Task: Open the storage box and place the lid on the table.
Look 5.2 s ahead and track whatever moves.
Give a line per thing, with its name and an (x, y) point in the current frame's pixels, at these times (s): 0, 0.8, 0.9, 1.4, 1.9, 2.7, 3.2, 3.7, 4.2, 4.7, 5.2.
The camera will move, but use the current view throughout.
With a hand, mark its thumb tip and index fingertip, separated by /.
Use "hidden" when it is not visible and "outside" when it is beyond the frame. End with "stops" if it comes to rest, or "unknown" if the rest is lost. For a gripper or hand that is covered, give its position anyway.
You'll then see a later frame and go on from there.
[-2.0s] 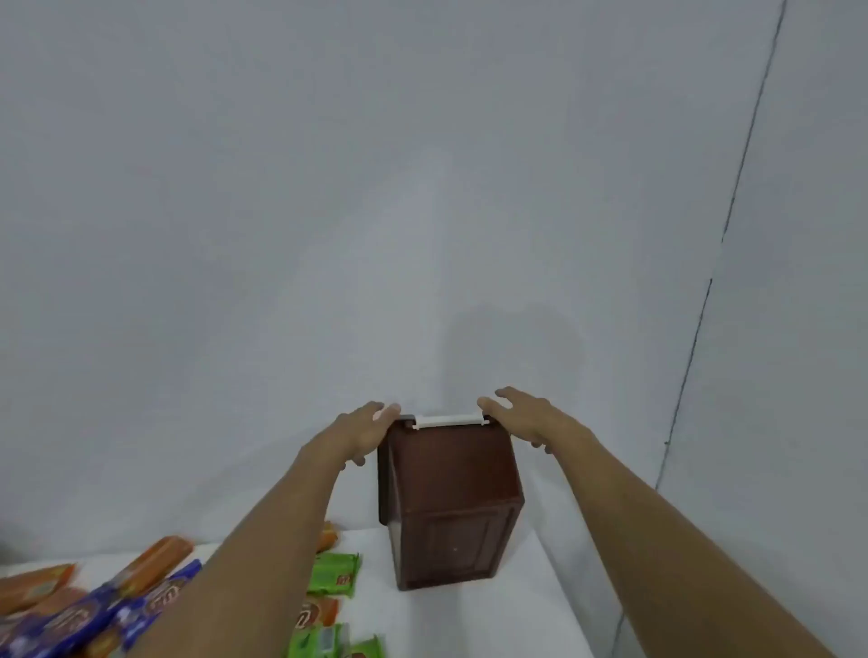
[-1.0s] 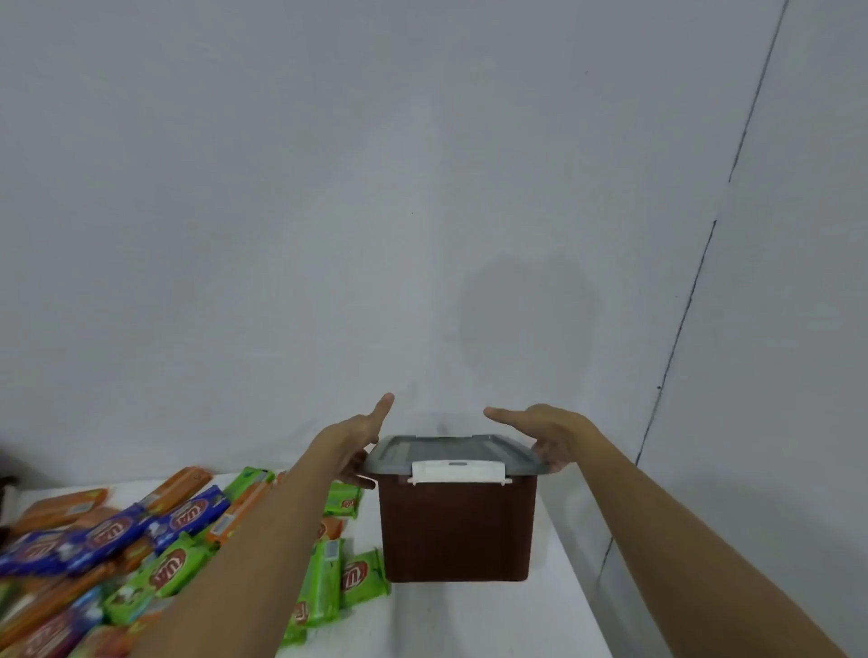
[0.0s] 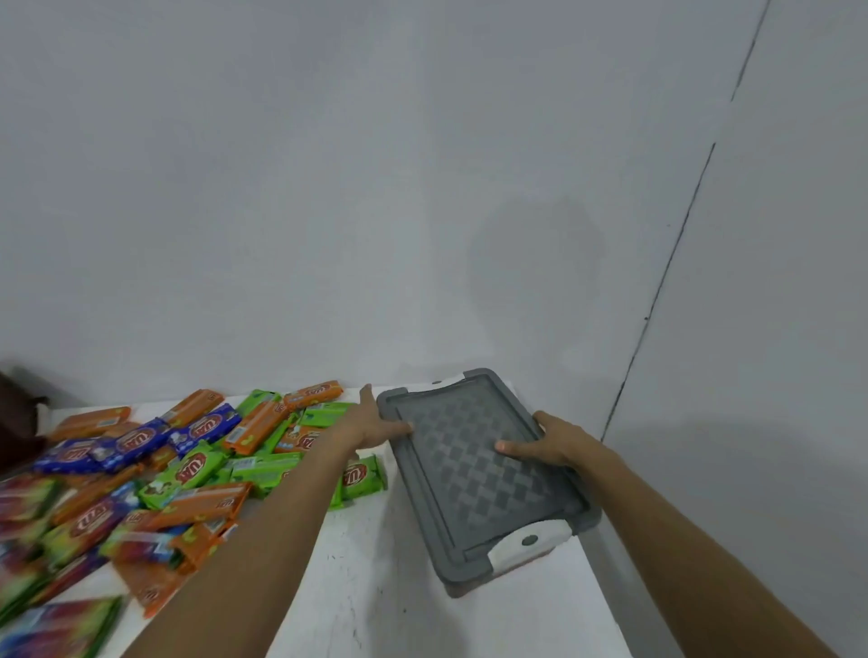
brown storage box: (488, 573) (470, 565) (469, 568) (464, 567) (464, 565) (467, 501) stops
gray translucent box lid: (481, 468) (470, 479) (468, 479) (461, 480) (461, 479) (464, 416) (453, 378) (444, 327) (444, 350) stops
left hand: (415, 424)/(367, 384) (394, 458)/(377, 463) (391, 465)/(377, 465) (375, 468)/(357, 490) (344, 472)/(353, 478) (328, 405)/(349, 410) (341, 384)/(339, 374) (351, 333)/(353, 324) (370, 358)/(373, 351) (375, 357)/(374, 353) (363, 370)/(362, 367)
right hand: (492, 444)/(529, 420) (523, 456)/(564, 416) (531, 465)/(577, 423) (559, 455)/(557, 458) (575, 458)/(571, 466) (604, 395)/(579, 403) (551, 362)/(549, 347) (525, 316)/(528, 307) (508, 339)/(512, 333) (506, 344)/(512, 341) (506, 347)/(513, 355)

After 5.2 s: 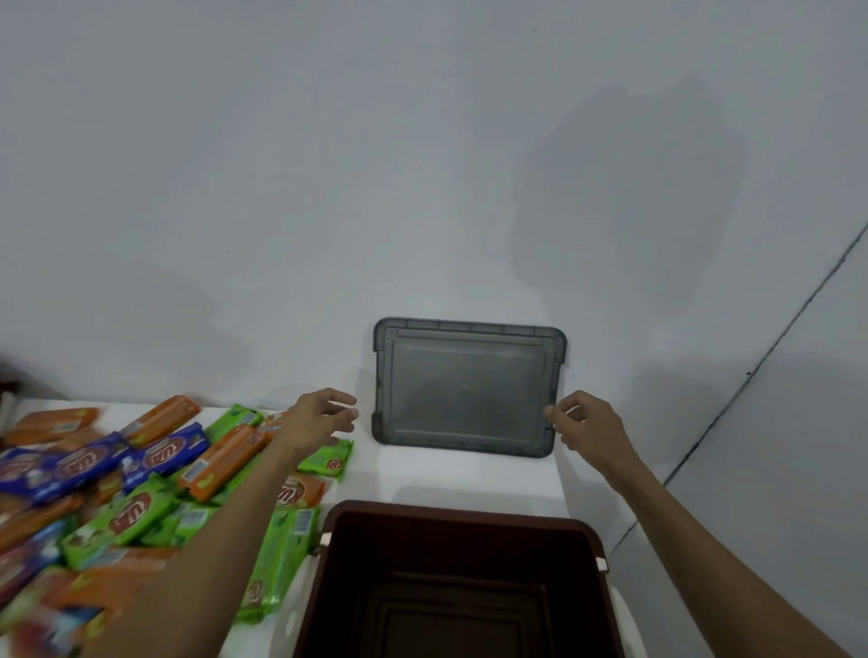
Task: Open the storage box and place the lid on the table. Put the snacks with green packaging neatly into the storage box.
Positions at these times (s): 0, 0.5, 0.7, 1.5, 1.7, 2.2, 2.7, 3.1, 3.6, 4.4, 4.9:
green snack packet: (327, 457) (327, 457) (327, 457) (306, 453) (301, 452) (303, 438) (351, 423) (398, 492) (408, 588) (387, 624) (379, 646)
green snack packet: (214, 542) (214, 542) (214, 542) (220, 536) (221, 533) (206, 488) (230, 445) (285, 460) (325, 456) (339, 479) (343, 479)
left hand: (354, 411)/(354, 406) (257, 481)/(259, 461) (229, 523)/(244, 490) (213, 561)/(238, 497) (216, 560)/(241, 494) (211, 504)/(229, 467) (219, 425)/(249, 428) (286, 448)/(308, 443) (324, 453)/(330, 438) (338, 477)/(333, 450) (344, 475)/(335, 425)
right hand: (548, 406)/(555, 418) (379, 438)/(391, 438) (325, 448)/(339, 441) (315, 474)/(323, 438) (308, 478)/(314, 429) (311, 414)/(317, 435) (369, 433)/(347, 413) (403, 469)/(413, 451) (417, 571)/(424, 549) (392, 600)/(447, 608) (385, 512)/(387, 514)

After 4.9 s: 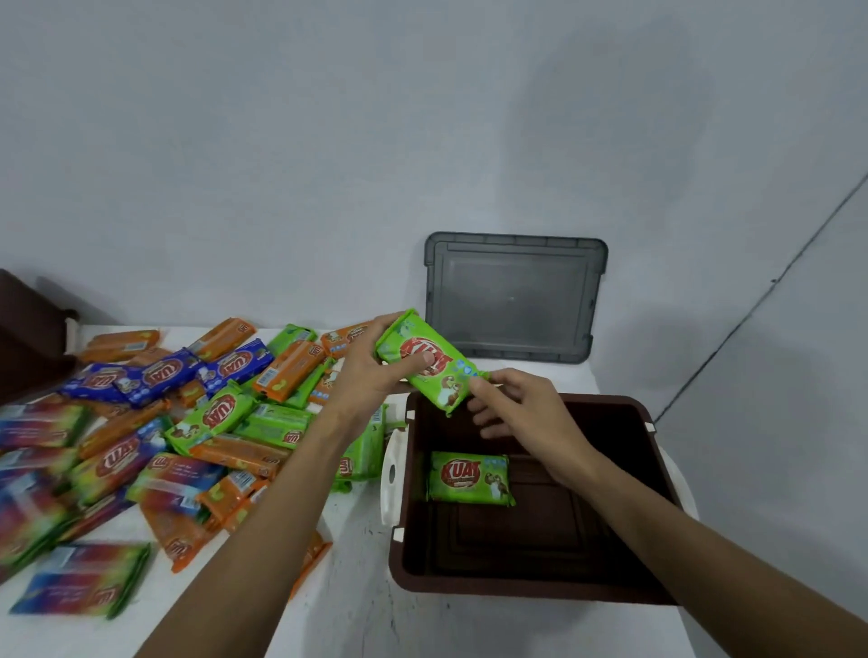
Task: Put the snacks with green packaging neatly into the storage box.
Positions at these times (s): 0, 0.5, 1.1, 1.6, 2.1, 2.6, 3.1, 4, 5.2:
green snack packet: (430, 360) (480, 397) (469, 473) (469, 474) (472, 487) stops
green snack packet: (364, 449) (364, 449) (364, 449) (364, 449) (364, 449) (362, 449) (349, 397) (449, 390) (472, 468)
green snack packet: (316, 457) (316, 457) (316, 457) (316, 457) (316, 457) (320, 458) (320, 442) (338, 361) (406, 377)
left hand: (431, 355)/(416, 317) (415, 352)/(424, 350) (424, 388)/(434, 383) (408, 386)/(417, 384) (306, 428)/(313, 410) (317, 503)/(323, 410) (323, 467)/(336, 412) (343, 364)/(352, 363) (409, 373)/(402, 364)
right hand: (471, 383)/(469, 388) (508, 396)/(501, 389) (488, 470)/(509, 475) (493, 443)/(514, 437) (360, 395)/(371, 385) (319, 437)/(352, 409) (322, 383)/(337, 357) (452, 366)/(454, 339) (486, 461)/(516, 454)

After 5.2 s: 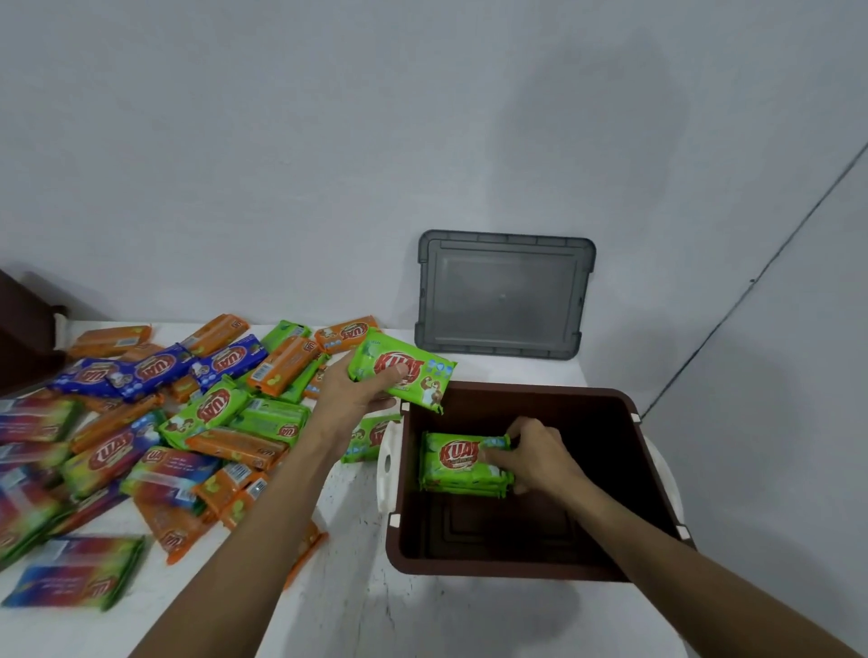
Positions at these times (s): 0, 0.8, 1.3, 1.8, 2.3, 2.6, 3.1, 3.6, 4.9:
green snack packet: (465, 459) (467, 477) stops
green snack packet: (401, 369) (474, 415) (466, 450) (467, 460) stops
green snack packet: (370, 437) (370, 437) (370, 437) (370, 437) (370, 437) (355, 442) (333, 408) (338, 367) (471, 441)
green snack packet: (273, 421) (273, 421) (273, 421) (273, 421) (294, 424) (297, 426) (296, 422) (291, 385) (405, 330)
left hand: (404, 365)/(397, 357) (415, 379)/(408, 367) (416, 399)/(413, 379) (364, 383)/(363, 381) (283, 424)/(290, 394) (285, 436)/(303, 392) (285, 442)/(307, 390) (294, 380)/(282, 366) (383, 339)/(389, 326)
right hand: (479, 452)/(507, 446) (497, 411)/(506, 417) (483, 443)/(516, 448) (431, 390)/(449, 393) (348, 446)/(341, 411) (359, 466)/(345, 422) (317, 411)/(331, 389) (346, 341)/(355, 357) (477, 437)/(513, 422)

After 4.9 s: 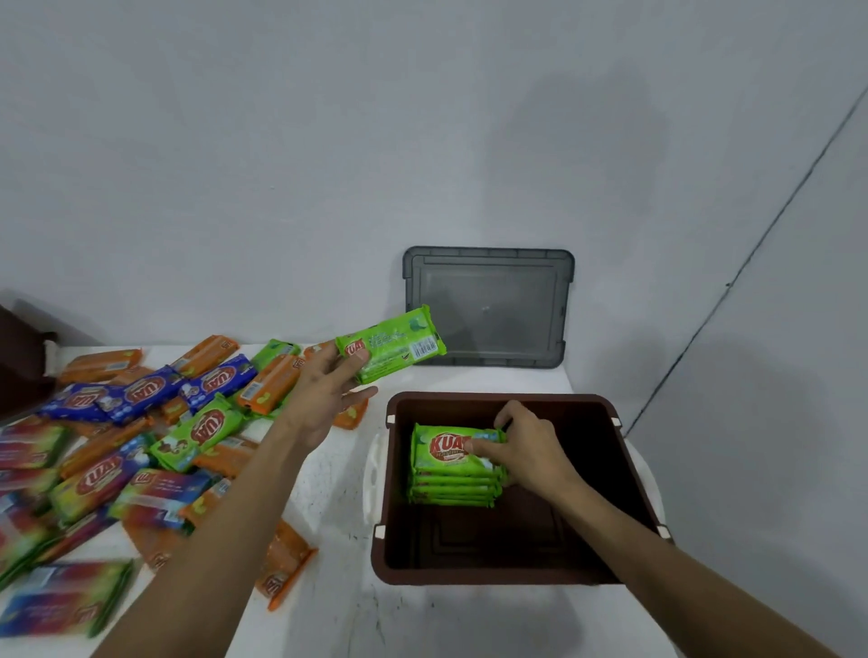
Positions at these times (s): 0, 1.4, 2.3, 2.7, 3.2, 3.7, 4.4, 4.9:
green snack packet: (391, 345) (515, 402) (533, 467) (534, 480) stops
green snack packet: (198, 433) (198, 433) (198, 433) (198, 433) (198, 433) (215, 426) (224, 429) (228, 431)
green snack packet: (292, 395) (292, 395) (292, 395) (292, 395) (292, 395) (292, 395) (270, 394) (269, 394)
left hand: (367, 353)/(373, 341) (441, 388)/(444, 361) (434, 391)/(438, 396) (432, 389)/(438, 396) (334, 400)/(350, 404) (205, 430)/(203, 417) (203, 413)/(198, 403) (204, 419)/(203, 405)
right hand: (463, 446)/(498, 431) (535, 394)/(543, 387) (550, 454)/(564, 437) (552, 459)/(559, 446) (431, 386)/(450, 392) (264, 401)/(281, 398) (250, 413)/(267, 388) (261, 413)/(257, 395)

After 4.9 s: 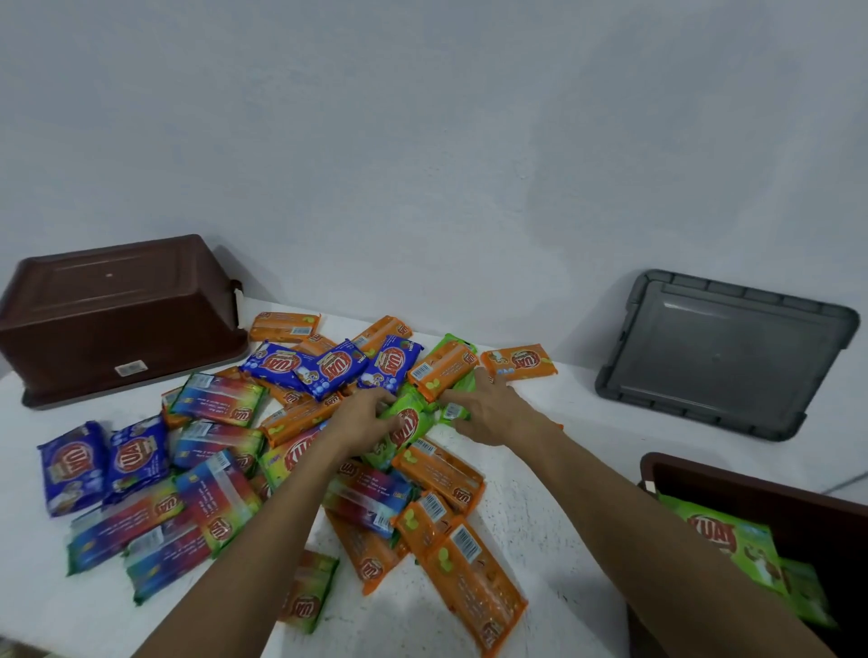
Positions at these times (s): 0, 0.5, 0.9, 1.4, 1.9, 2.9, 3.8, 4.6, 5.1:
green snack packet: (401, 425) (391, 418) (401, 386) (573, 385) (739, 433) (769, 453) outside (826, 587) outside
green snack packet: (458, 400) (487, 392) (531, 381) (728, 431) outside (856, 625) stops
left hand: (402, 417)/(395, 397) (393, 403)/(384, 387) (393, 380)/(380, 346) (551, 388)/(530, 359) (703, 421)/(692, 390) (736, 441)/(719, 405) (820, 597)/(768, 516) (753, 575)/(746, 516) (765, 545)/(728, 476)
right hand: (451, 420)/(443, 397) (490, 390)/(493, 367) (537, 400)/(520, 369) (724, 430)/(715, 413) outside/(854, 551) (822, 522)/(835, 528) outside (834, 574)/(842, 555) (839, 511)/(847, 507)

